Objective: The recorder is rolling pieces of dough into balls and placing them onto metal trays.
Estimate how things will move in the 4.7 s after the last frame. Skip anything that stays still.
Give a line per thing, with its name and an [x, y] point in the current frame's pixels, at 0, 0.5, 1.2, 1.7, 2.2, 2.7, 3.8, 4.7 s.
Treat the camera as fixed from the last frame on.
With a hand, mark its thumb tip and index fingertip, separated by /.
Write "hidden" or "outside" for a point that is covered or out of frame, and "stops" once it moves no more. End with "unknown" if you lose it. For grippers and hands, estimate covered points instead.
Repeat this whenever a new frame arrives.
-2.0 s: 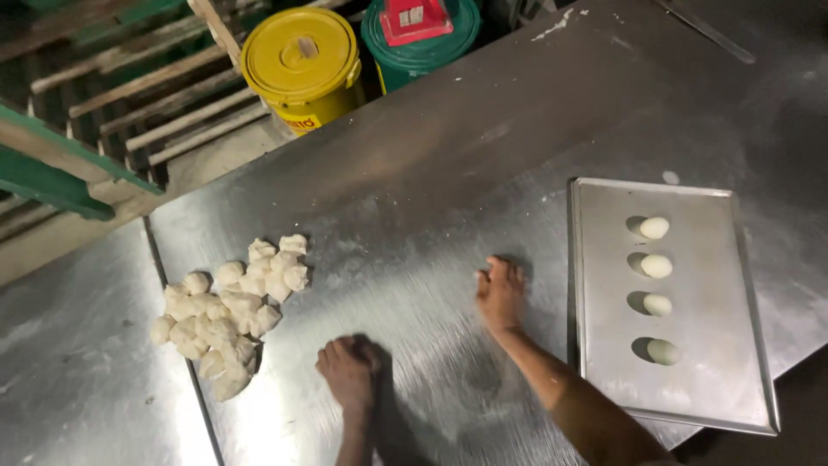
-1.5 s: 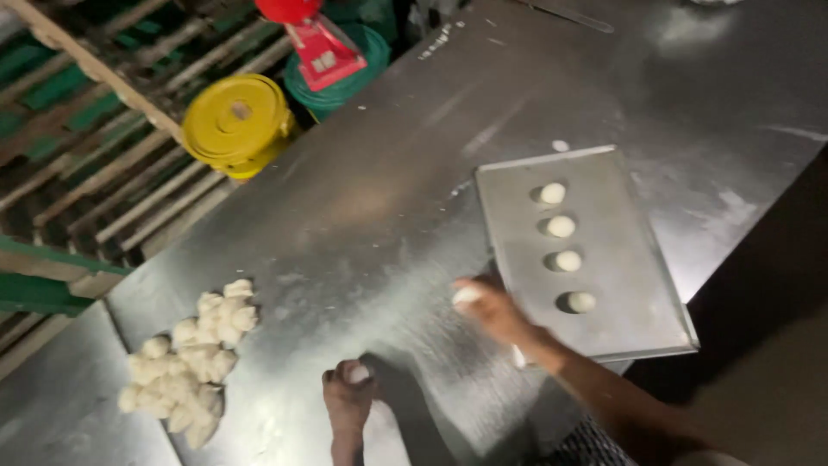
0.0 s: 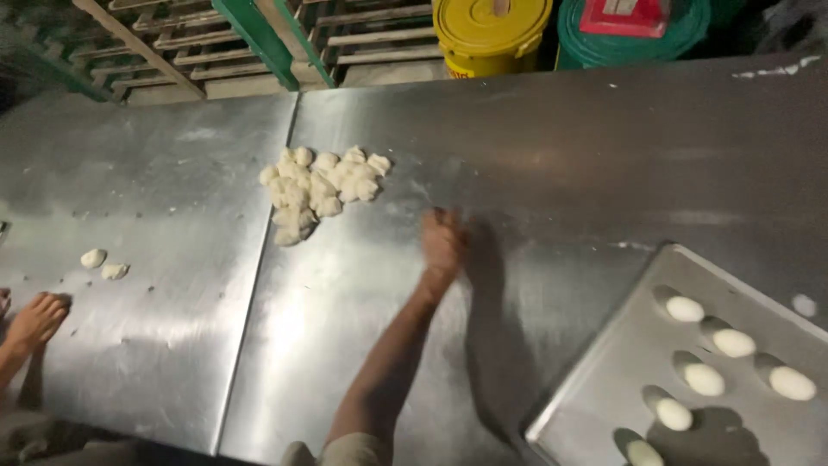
white dough ball: hidden hidden [374, 405] [332, 388] [374, 353] [365, 307] [339, 326] [363, 282]
white dough ball: hidden hidden [387, 415] [475, 376] [445, 344] [466, 298] [495, 339] [489, 294]
left hand: [464, 229]/[457, 211] [377, 186]/[373, 176] [398, 408]/[394, 374] [358, 373]/[354, 356] [405, 337]/[396, 331] [398, 298]/[388, 288] [375, 335]/[367, 314] [393, 284]/[389, 277]

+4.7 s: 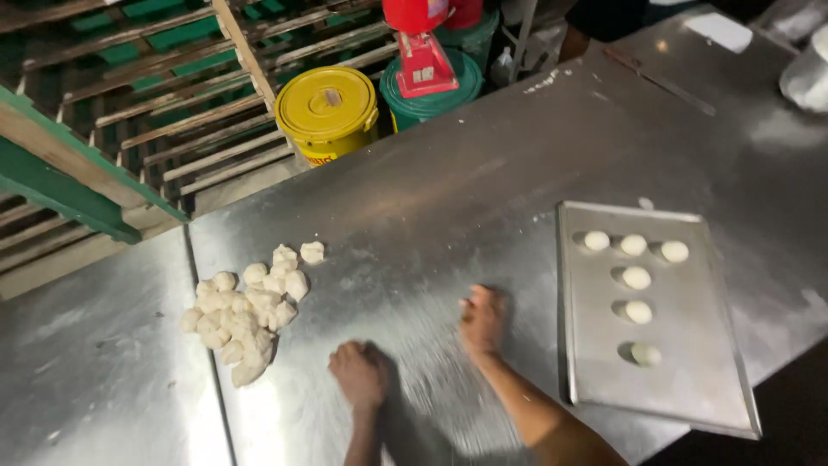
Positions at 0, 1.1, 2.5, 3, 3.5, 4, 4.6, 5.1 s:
white dough ball: [354, 364] [600, 271] [596, 278] stops
white dough ball: [476, 306] [672, 280] [671, 290] stops
white dough ball: hidden hidden [316, 293] outside outside [381, 400] [378, 369] [365, 379]
white dough ball: hidden hidden [328, 280] [494, 411] [481, 422] [452, 369] [447, 317] [472, 309]
left hand: [371, 355]/[363, 351] [571, 290]/[566, 265] [341, 313]/[325, 278] outside outside/[378, 452] [389, 384]/[385, 379] [393, 357]/[382, 355] [383, 359]/[372, 356]
right hand: [465, 301]/[474, 289] [636, 289]/[647, 273] [565, 406]/[559, 384] [494, 420]/[485, 394] [469, 414]/[464, 404] [438, 367]/[440, 357] [440, 320]/[439, 305] [463, 306]/[466, 294]

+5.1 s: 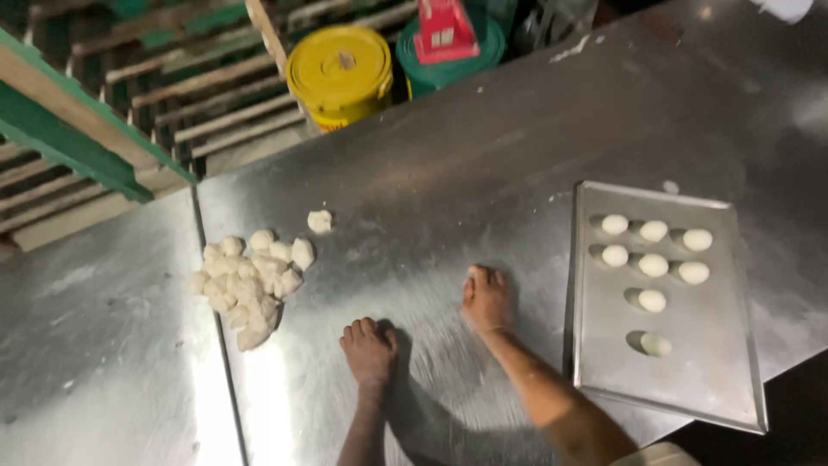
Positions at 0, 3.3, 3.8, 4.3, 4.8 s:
white dough ball: [367, 343] [610, 286] stops
white dough ball: [479, 282] [687, 300] stops
white dough ball: hidden [382, 297] [374, 459] [371, 440] [385, 385]
white dough ball: hidden [402, 299] [499, 372] [502, 370] [452, 347]
left hand: [386, 326]/[375, 322] [400, 308]/[395, 306] [400, 443]/[381, 430] [390, 420]/[377, 409] [396, 375]/[393, 365]
right hand: [470, 280]/[473, 268] [534, 405]/[539, 383] [499, 376]/[494, 349] [497, 369]/[497, 359] [450, 353]/[445, 342]

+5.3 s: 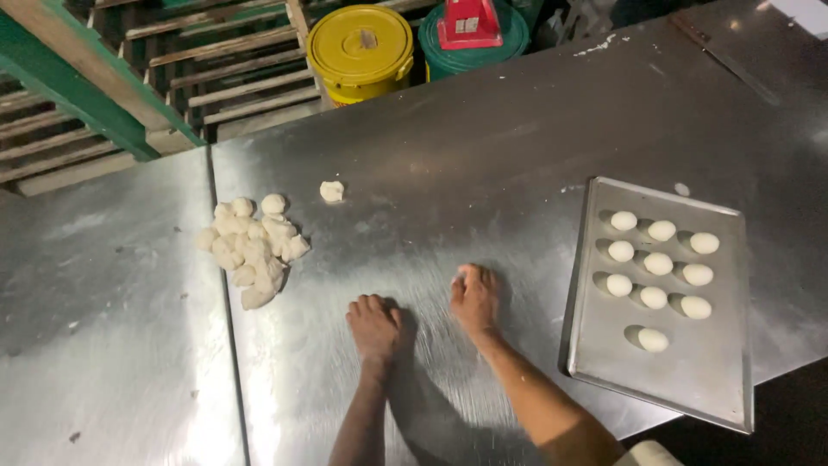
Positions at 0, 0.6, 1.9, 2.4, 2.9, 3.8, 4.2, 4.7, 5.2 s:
white dough ball: [374, 318] [378, 308] [373, 311] [464, 357] [587, 315] [608, 314] stops
white dough ball: [464, 280] [484, 271] [484, 281] [624, 352] [663, 337] [683, 340] stops
left hand: [394, 313]/[380, 307] [397, 294]/[385, 288] [392, 299]/[382, 294] [478, 372]/[467, 344] [595, 329]/[596, 306] [558, 373]/[549, 346] [545, 388]/[538, 375] [546, 376]/[538, 354] [547, 369]/[542, 347]
right hand: [456, 279]/[464, 267] [476, 267]/[480, 256] [472, 271]/[483, 263] [611, 358]/[626, 338] [662, 342]/[667, 326] [684, 203]/[707, 192] [657, 192]/[686, 177] [602, 167]/[636, 150] [565, 208]/[585, 179]

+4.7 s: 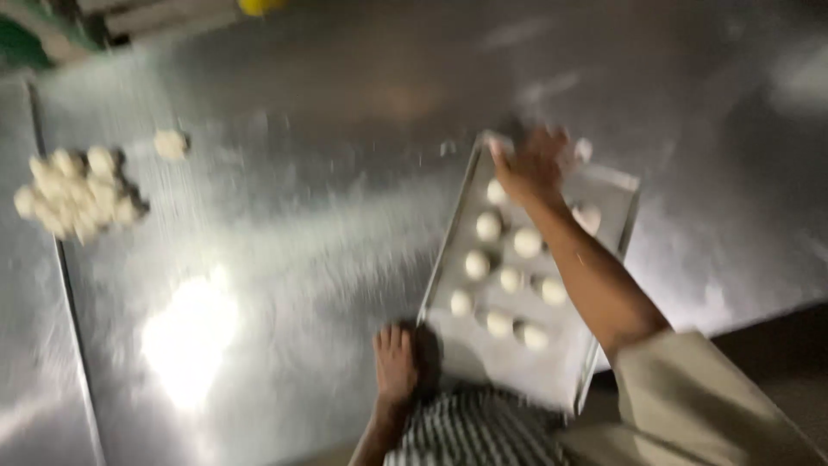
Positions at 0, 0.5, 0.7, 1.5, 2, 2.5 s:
right hand: [492, 144]/[540, 125] [443, 189]/[475, 155] [457, 195]/[481, 157] [532, 253]/[564, 222] [484, 249]/[519, 214] [442, 247]/[468, 207]

